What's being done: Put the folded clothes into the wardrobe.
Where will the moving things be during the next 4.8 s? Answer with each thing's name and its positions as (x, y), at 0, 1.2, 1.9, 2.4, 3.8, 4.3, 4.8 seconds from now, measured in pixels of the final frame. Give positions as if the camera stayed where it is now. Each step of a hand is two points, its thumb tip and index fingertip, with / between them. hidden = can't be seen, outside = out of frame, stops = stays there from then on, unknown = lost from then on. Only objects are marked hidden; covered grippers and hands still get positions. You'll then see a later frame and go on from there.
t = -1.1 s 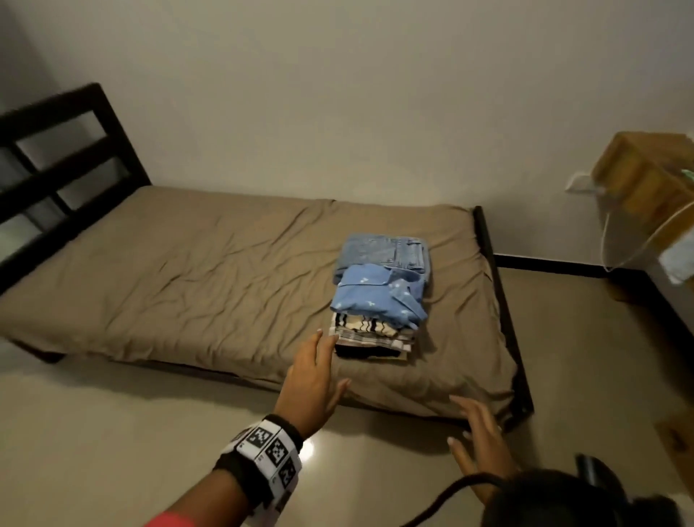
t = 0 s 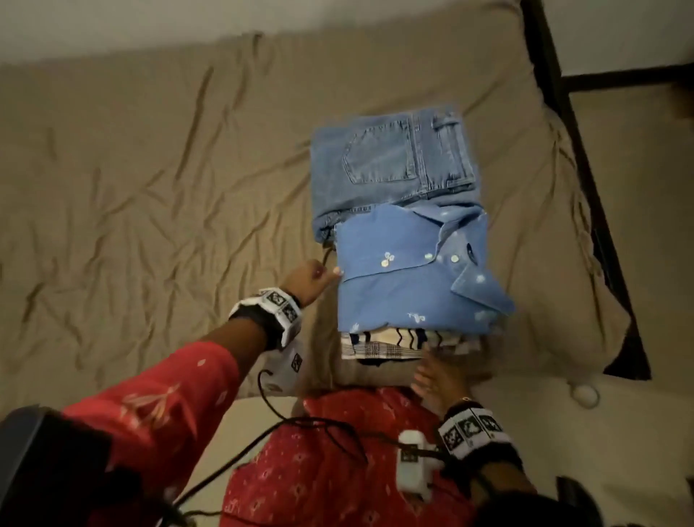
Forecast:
folded shirt stack with blue shirt on top: (418, 276) (433, 288) (453, 282) (513, 291) hidden hidden hidden
left hand: (345, 264)/(327, 277) (394, 250)/(395, 257) (400, 244)/(412, 232) (424, 128)/(463, 207) unknown
right hand: (418, 347)/(416, 359) (448, 311)/(425, 311) (475, 303)/(457, 303) (550, 343)/(527, 328) unknown

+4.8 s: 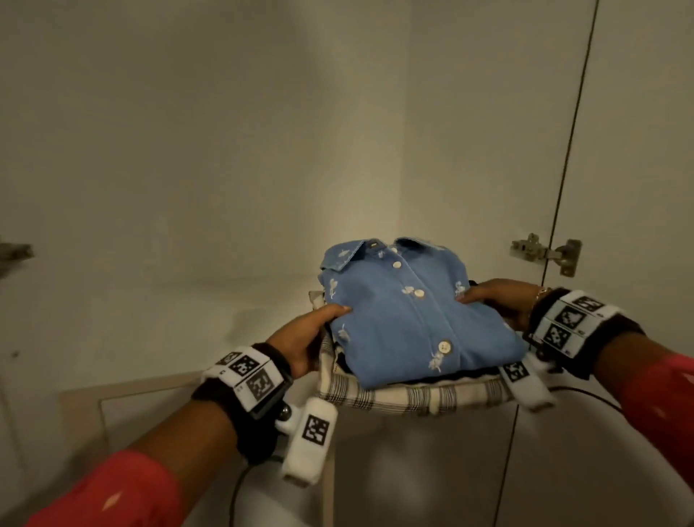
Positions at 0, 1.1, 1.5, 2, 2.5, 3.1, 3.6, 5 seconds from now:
folded shirt stack with blue shirt on top: (412, 324) (401, 302) (397, 303) (409, 298) (412, 297) (410, 303) (408, 305) hidden
left hand: (353, 306)/(367, 309) (403, 298)/(391, 300) (394, 324)/(368, 289) (398, 320)/(397, 291) (391, 280)/(383, 271) (394, 285)/(385, 269) (400, 289)/(382, 275) unknown
right hand: (455, 297)/(451, 307) (446, 296)/(435, 286) (439, 345)/(433, 297) (471, 333)/(452, 296) (452, 295)/(443, 282) (408, 275)/(401, 272) (404, 287)/(400, 275) unknown

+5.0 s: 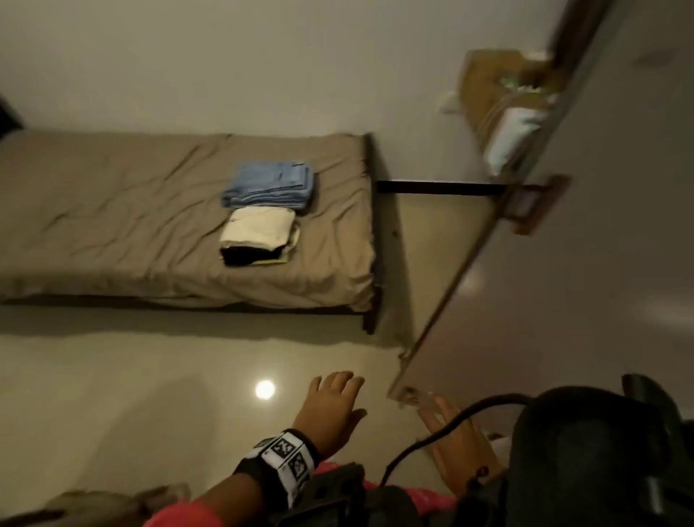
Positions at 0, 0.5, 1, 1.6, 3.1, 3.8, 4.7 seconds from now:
folded sweater stack with cream cardigan on top: (259, 235) (259, 235) (259, 235) (259, 235) (250, 219) (243, 425) hidden
left hand: (352, 407)/(351, 371) (216, 330)/(214, 320) (171, 229)/(171, 240) (215, 213)/(210, 220) (235, 159)/(247, 191) (233, 345)/(256, 356) unknown

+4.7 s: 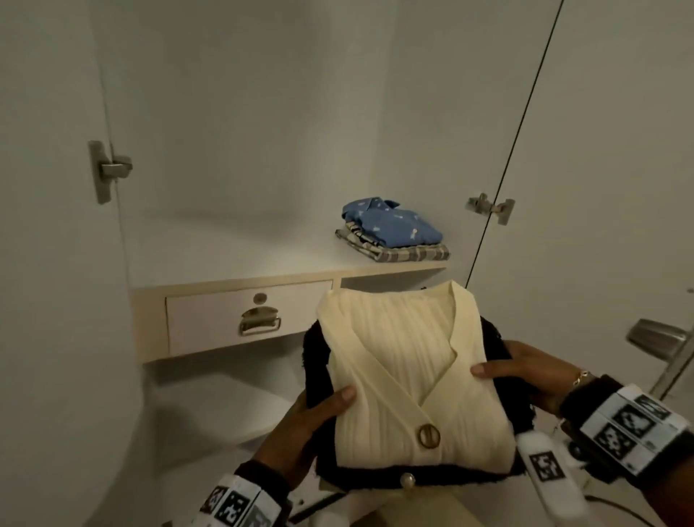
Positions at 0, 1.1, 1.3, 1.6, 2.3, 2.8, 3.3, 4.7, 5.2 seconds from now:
folded sweater stack with cream cardigan on top: (410, 382) (402, 150) (401, 145) (394, 198) (399, 198) (399, 209) (394, 219) hidden hidden
left hand: (362, 415)/(357, 377) (383, 147)/(388, 145) (384, 146)/(389, 145) (381, 192)/(381, 190) (388, 192)/(389, 195) (376, 182)/(357, 177) (393, 201)/(364, 203) unknown
right hand: (488, 402)/(456, 375) (436, 142)/(429, 142) (427, 140)/(430, 141) (424, 191)/(421, 186) (427, 192)/(424, 189) (404, 175)/(400, 160) (397, 214)/(386, 199) unknown

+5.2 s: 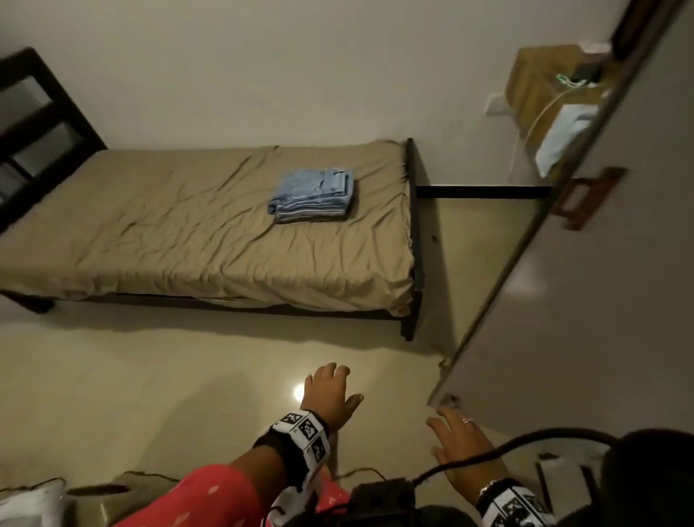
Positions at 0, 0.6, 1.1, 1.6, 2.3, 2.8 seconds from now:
left hand: (365, 395)/(353, 369) (258, 251)/(251, 247) (241, 194)/(236, 196) (266, 197)/(264, 206) (286, 191)/(290, 195) (268, 178)/(287, 180)

